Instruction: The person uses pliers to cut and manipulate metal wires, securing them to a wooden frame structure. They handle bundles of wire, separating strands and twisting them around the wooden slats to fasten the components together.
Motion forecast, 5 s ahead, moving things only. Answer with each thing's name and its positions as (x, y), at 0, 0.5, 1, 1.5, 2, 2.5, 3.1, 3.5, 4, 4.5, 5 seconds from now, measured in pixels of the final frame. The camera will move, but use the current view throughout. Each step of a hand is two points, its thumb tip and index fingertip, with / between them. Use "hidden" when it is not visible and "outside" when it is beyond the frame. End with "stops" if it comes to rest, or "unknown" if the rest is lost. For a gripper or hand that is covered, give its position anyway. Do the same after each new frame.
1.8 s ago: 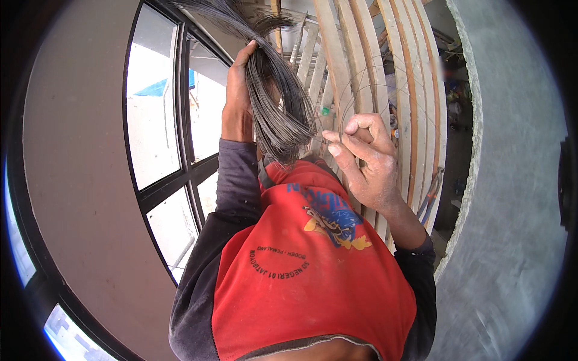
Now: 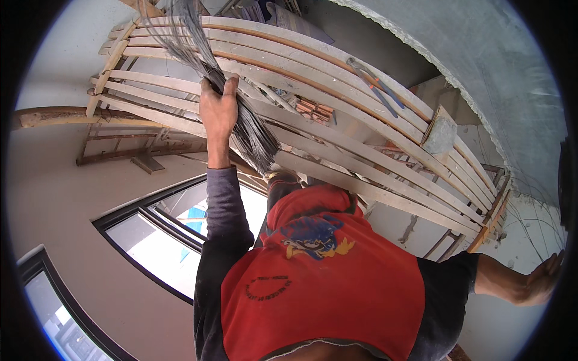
looped bundle of dark tie wire: (226, 95) (314, 72) (308, 74) stops
small bunch of thin wire strands: hidden hidden hidden (367, 0) (277, 82) (302, 105) (396, 48) (408, 102) (410, 85) (414, 89) (417, 93)
left hand: (236, 79)/(216, 81) (323, 82)/(301, 75) (389, 76)/(386, 77) (304, 53)/(341, 52) (146, 71)/(149, 49) (165, 73)/(177, 47) (356, 85)/(367, 89) (388, 110)/(397, 107) (389, 106)/(395, 92) (395, 112)/(402, 102) (396, 116)/(411, 105)

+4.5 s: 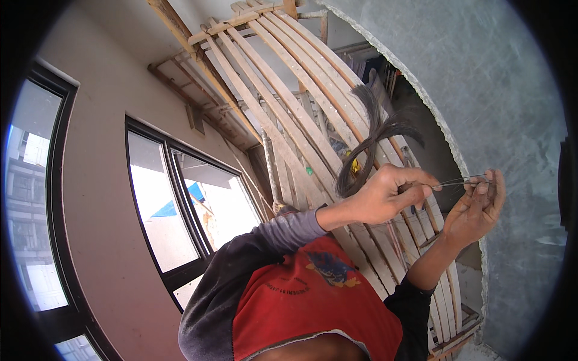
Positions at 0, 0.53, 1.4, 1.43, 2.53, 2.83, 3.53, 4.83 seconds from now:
small bunch of thin wire strands: (447, 183) (448, 187) (448, 127) (450, 127) (419, 170) (353, 156) (278, 162) (361, 145)
left hand: (426, 191)/(434, 188) (425, 195)/(439, 193) (427, 113)/(444, 125) (429, 113)/(445, 124) (416, 144)/(425, 148) (354, 32)/(376, 27) (141, 65)/(144, 63) (274, 64)/(280, 54)
right hand: (483, 185)/(490, 171) (481, 186)/(486, 173) (468, 133)/(475, 120) (470, 134)/(477, 122) (419, 198)/(438, 158) (335, 207)/(340, 177) (391, 240)/(376, 217) (461, 246)/(451, 241)

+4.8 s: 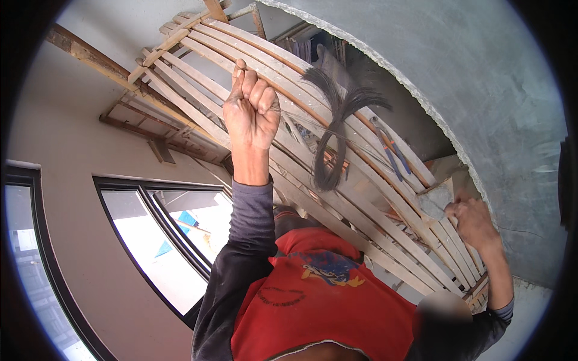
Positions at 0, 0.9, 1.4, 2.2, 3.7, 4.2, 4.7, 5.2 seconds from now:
small bunch of thin wire strands: (348, 144) (411, 117) (405, 118) (348, 195) (404, 130) (362, 158) (345, 168) (351, 215)
left hand: (234, 76)/(238, 64) (294, 90)/(300, 84) (281, 91)/(283, 82) (248, 89)/(254, 83) (289, 107)/(298, 99) (248, 101)/(256, 94) (228, 104)/(233, 98) (212, 114)/(218, 110)
right hand: (464, 216)/(454, 213) (535, 176)/(537, 155) (531, 153)/(525, 140) (452, 265)/(452, 264) (538, 135)/(536, 124) (534, 155)/(532, 142) (495, 226)/(491, 224) (454, 249)/(450, 255)

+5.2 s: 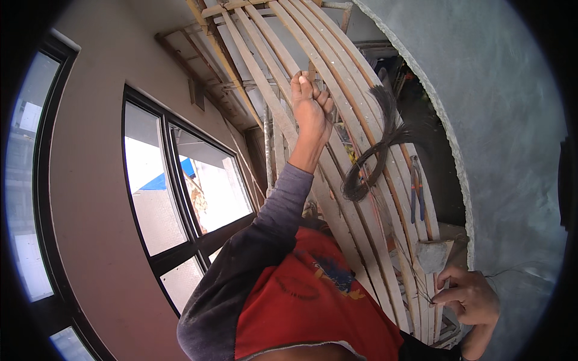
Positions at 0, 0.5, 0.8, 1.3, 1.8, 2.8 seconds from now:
small bunch of thin wire strands: (388, 230) (375, 207) (414, 191) (358, 222) (343, 209) (322, 160)
left hand: (302, 77)/(309, 77) (300, 81)/(310, 82) (332, 119)/(340, 121) (282, 109)/(292, 109) (245, 117)/(250, 115) (233, 125)/(240, 121)
right hand: (445, 302)/(441, 306) (431, 283)/(423, 280) (528, 226)/(529, 215) (449, 298)/(448, 296) (424, 262)/(413, 262) (431, 175)/(431, 167)

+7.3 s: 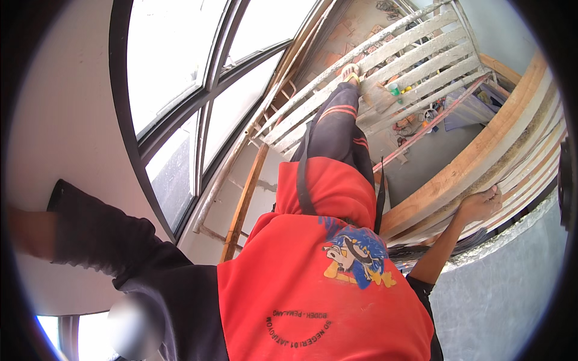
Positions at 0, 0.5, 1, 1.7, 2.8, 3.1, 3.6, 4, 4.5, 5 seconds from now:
small bunch of thin wire strands: (510, 171) (511, 164) (517, 137) (516, 115) (498, 110) (497, 87) (498, 96) (495, 154) (471, 109) (483, 118)
right hand: (496, 185)/(496, 185) (491, 186)/(491, 185) (488, 184)/(489, 181) (487, 185)/(487, 182) (478, 184)/(480, 180) (476, 182)/(479, 178) (476, 189)/(475, 184) (480, 193)/(476, 190) (464, 191)/(467, 190) (476, 190)/(478, 185)

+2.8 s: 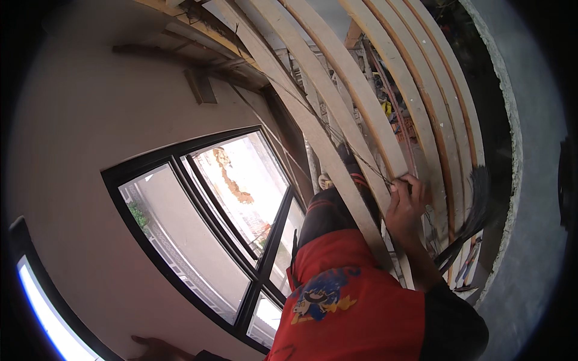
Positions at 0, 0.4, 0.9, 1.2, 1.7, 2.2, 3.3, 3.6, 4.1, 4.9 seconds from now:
small bunch of thin wire strands: (334, 134) (308, 136) (335, 106) (390, 134) (350, 137) (347, 144) (463, 194) (441, 181) (438, 191) (492, 90)
pliers with blue and orange handles: (469, 264) (469, 264) (469, 264) (469, 264) (469, 264) (469, 264) (469, 264) (474, 252) (474, 255) (542, 231)
left hand: (133, 338)/outside (116, 324)/(111, 350) (93, 297)/(84, 321) (96, 297)/(92, 317) (100, 313)/(99, 337) (95, 308)/(94, 337) (88, 250)/(71, 272) (92, 270)/(79, 292) (90, 302)/(86, 327) (90, 297)/(88, 319)
right hand: (396, 186)/(396, 180) (392, 189)/(391, 183) (402, 189)/(400, 184) (406, 188)/(408, 184) (402, 198)/(407, 190) (400, 192)/(398, 186) (492, 250)/(499, 243) (468, 248)/(481, 245) (474, 250)/(485, 244) (545, 194)/(545, 191)

